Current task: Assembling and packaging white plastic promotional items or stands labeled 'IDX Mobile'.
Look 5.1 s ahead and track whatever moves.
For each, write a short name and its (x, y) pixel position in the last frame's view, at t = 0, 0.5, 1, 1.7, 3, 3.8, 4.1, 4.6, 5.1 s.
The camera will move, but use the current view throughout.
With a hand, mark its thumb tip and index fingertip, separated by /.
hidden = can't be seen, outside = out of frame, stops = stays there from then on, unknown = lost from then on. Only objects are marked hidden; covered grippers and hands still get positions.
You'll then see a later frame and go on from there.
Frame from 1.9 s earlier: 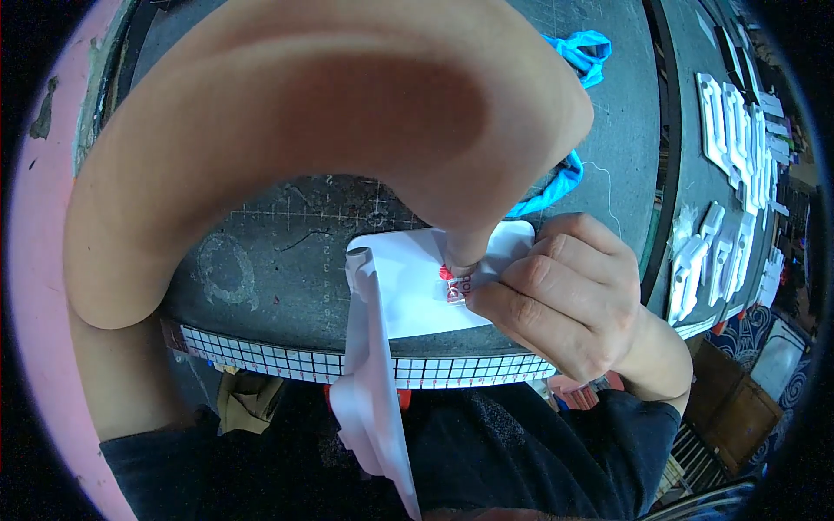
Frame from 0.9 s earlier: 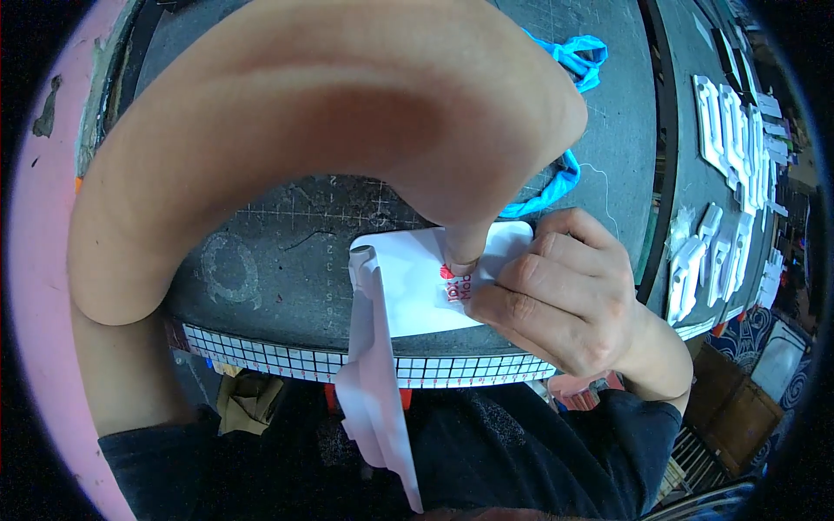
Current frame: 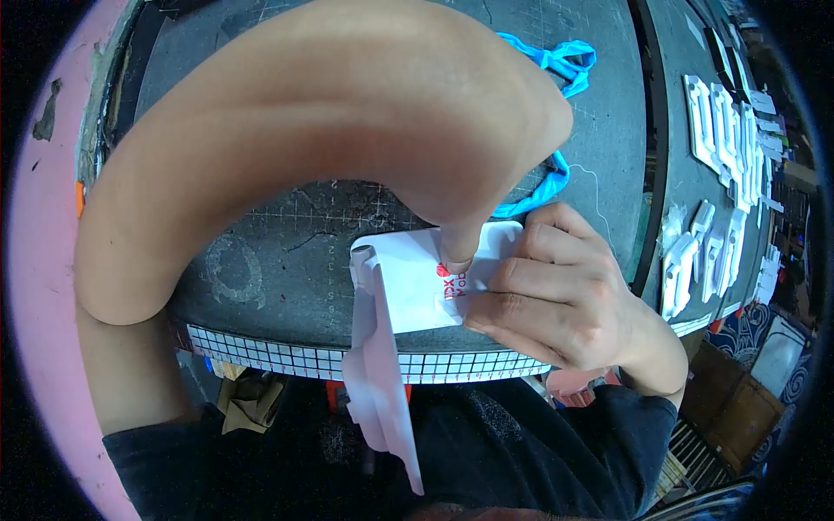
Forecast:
white folding phone stand: (407, 300) (402, 289) (402, 278) (403, 233) (396, 215) (389, 214) (399, 222) (412, 222) (414, 219)
blue cloth strip: (559, 163) (559, 163) (559, 163) (559, 163) (496, 109) (462, 205) (431, 225) (454, 213) (456, 225)
clear transfer film: (452, 309) (456, 319) (458, 323) (784, 187) hidden hidden hidden hidden hidden
left hand: (436, 220)/(448, 183) (423, 227)/(438, 184) (430, 236)/(442, 184) (442, 166)/(455, 157) (366, 279)/(449, 130) (377, 288)/(440, 104) (385, 285)/(461, 121) (386, 287)/(455, 114) (388, 287)/(462, 122)
right hand: (472, 327)/(474, 304) (479, 332)/(478, 316) (488, 338)/(488, 326) (781, 267)/(767, 223) (485, 121)/(489, 43) (511, 227)/(484, 214) (473, 265)/(447, 258) (470, 242)/(466, 245) (470, 265)/(472, 275)

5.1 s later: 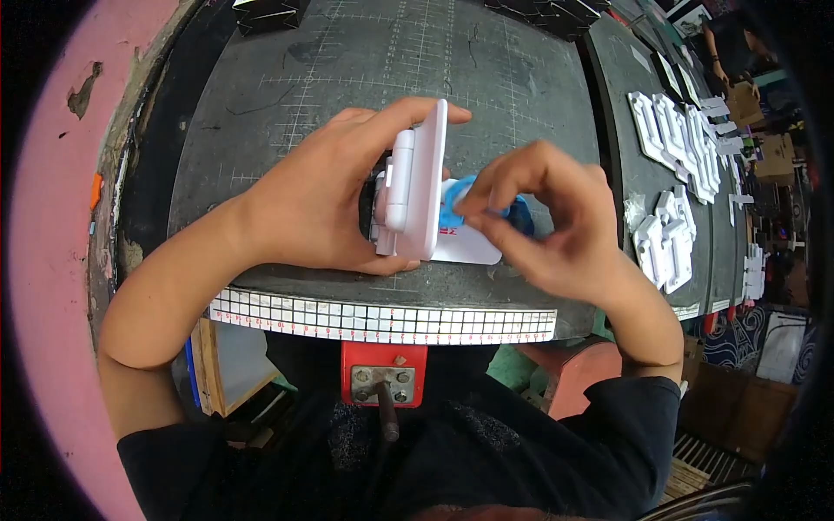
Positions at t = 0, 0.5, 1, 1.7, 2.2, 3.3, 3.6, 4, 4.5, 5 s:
white folding phone stand: (424, 208) (415, 208) (397, 202) (380, 192) (407, 195) (431, 193) (427, 198) (427, 201) (461, 207) (461, 207)
blue cloth strip: (459, 199) (455, 194) (453, 200) (434, 235) (539, 129) stops
black and white product box: (688, 83) (688, 83) (688, 83) (688, 83) (688, 83) (688, 83) (676, 81) (673, 80) (683, 1) (474, 133)
left hand: (403, 261)/(460, 119) (399, 261)/(457, 117) (393, 258)/(449, 109) (385, 253)/(431, 103) (369, 243)/(422, 124) (383, 235)/(424, 171) (381, 260)/(420, 173) (380, 266)/(422, 173) (399, 209)/(437, 74) (433, 163)/(517, 60)
right hand: (471, 235)/(475, 228) (466, 217)/(469, 203) (453, 206)/(449, 194) (445, 235)/(436, 230) (498, 136)/(491, 88) (687, 86)/(686, 81) (679, 95)/(686, 87) (678, 95)/(684, 87) unknown

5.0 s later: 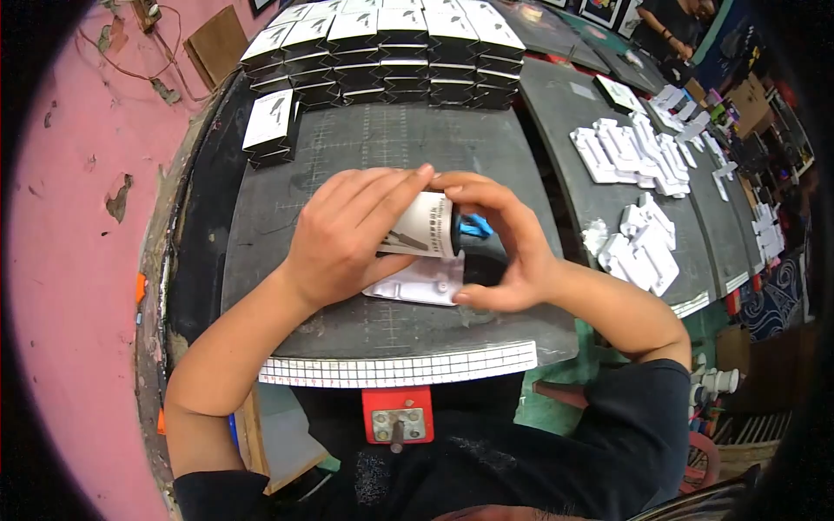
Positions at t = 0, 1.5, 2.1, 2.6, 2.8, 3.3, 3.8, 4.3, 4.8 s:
white folding phone stand: (414, 280) (414, 280) (414, 280) (409, 277) (420, 263) (521, 166) (499, 170) (467, 199) (443, 225)
black and white product box: (420, 225) (423, 234) (403, 191) (387, 173) (380, 162) (423, 203) (430, 223) (432, 221) (441, 228)
left hand: (406, 251)/(432, 166) (400, 258)/(427, 181) (399, 228)/(375, 134) (380, 199)/(362, 115) (378, 196)/(370, 120) (392, 231)/(435, 163) (411, 250)/(451, 173) (429, 251)/(458, 173) (412, 256)/(448, 189)
right hand: (446, 283)/(446, 185) (469, 270)/(454, 225) (459, 255)/(459, 232) (431, 297)/(424, 251) (448, 296)/(431, 233) (510, 195)/(484, 164) (473, 205)/(468, 176) (456, 225)/(458, 160) (455, 222)/(475, 155)

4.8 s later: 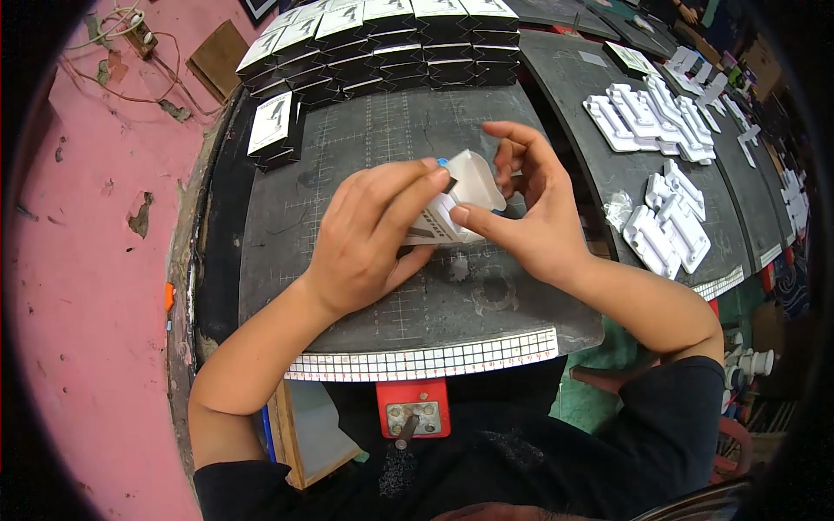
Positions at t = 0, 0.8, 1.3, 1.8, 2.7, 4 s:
black and white product box: (437, 211) (424, 213) (423, 214) (423, 215) (267, 118) (268, 116)
left hand: (422, 243)/(441, 169) (416, 240)/(425, 163) (429, 244)/(423, 140) (433, 235)/(425, 137) (284, 123)/(254, 103) (237, 131)/(258, 111)
right hand: (460, 204)/(474, 133) (461, 227)/(451, 156) (461, 221)/(445, 169) (448, 246)/(437, 163) (442, 256)/(431, 175) (266, 166)/(291, 101)

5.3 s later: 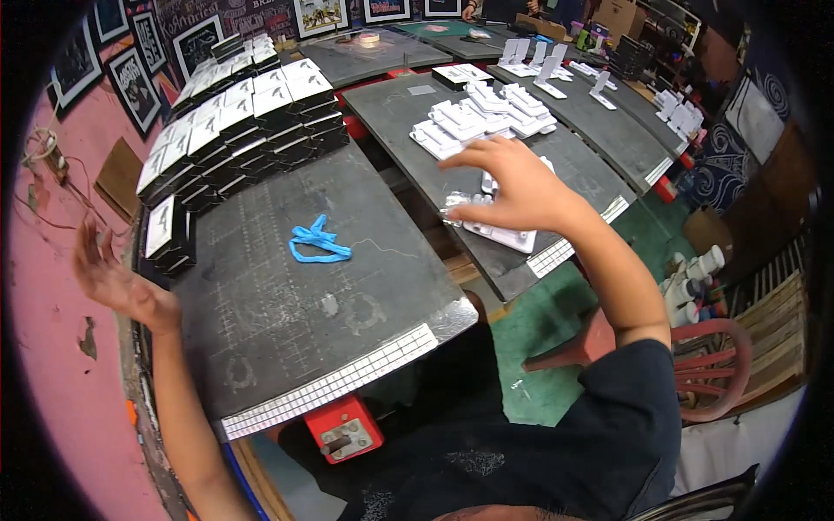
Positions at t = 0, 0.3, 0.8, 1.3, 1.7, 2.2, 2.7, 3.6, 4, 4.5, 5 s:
blue cloth strip: (318, 242) (318, 242) (318, 242) (318, 242) (318, 242) (318, 242) (318, 242) (318, 242) (318, 242) (314, 248) (324, 296)
white folding phone stand: (502, 232) (489, 225) (496, 198) (506, 169) (339, 202) (302, 270) (322, 276) (316, 263) (349, 303) (325, 316) (322, 328)
left hand: (133, 285)/(73, 242) (136, 435)/(89, 153) (141, 316)/(134, 117) (77, 303)/(74, 194) (322, 297)/(282, 209) (313, 305)/(281, 234) (334, 314)/(304, 234) (301, 309)/(347, 284) (339, 352)/(332, 265) (329, 356)/(312, 302) (322, 361)/(306, 308)
right hand: (441, 226)/(431, 181) (482, 243)/(465, 204) (487, 215)/(475, 178) (503, 174)/(492, 137) (350, 229)/(332, 155) (329, 295)/(315, 250) (340, 286)/(351, 269) (326, 228)/(313, 220) (326, 291)/(305, 273) (328, 260)/(307, 241) (350, 293)/(324, 289)

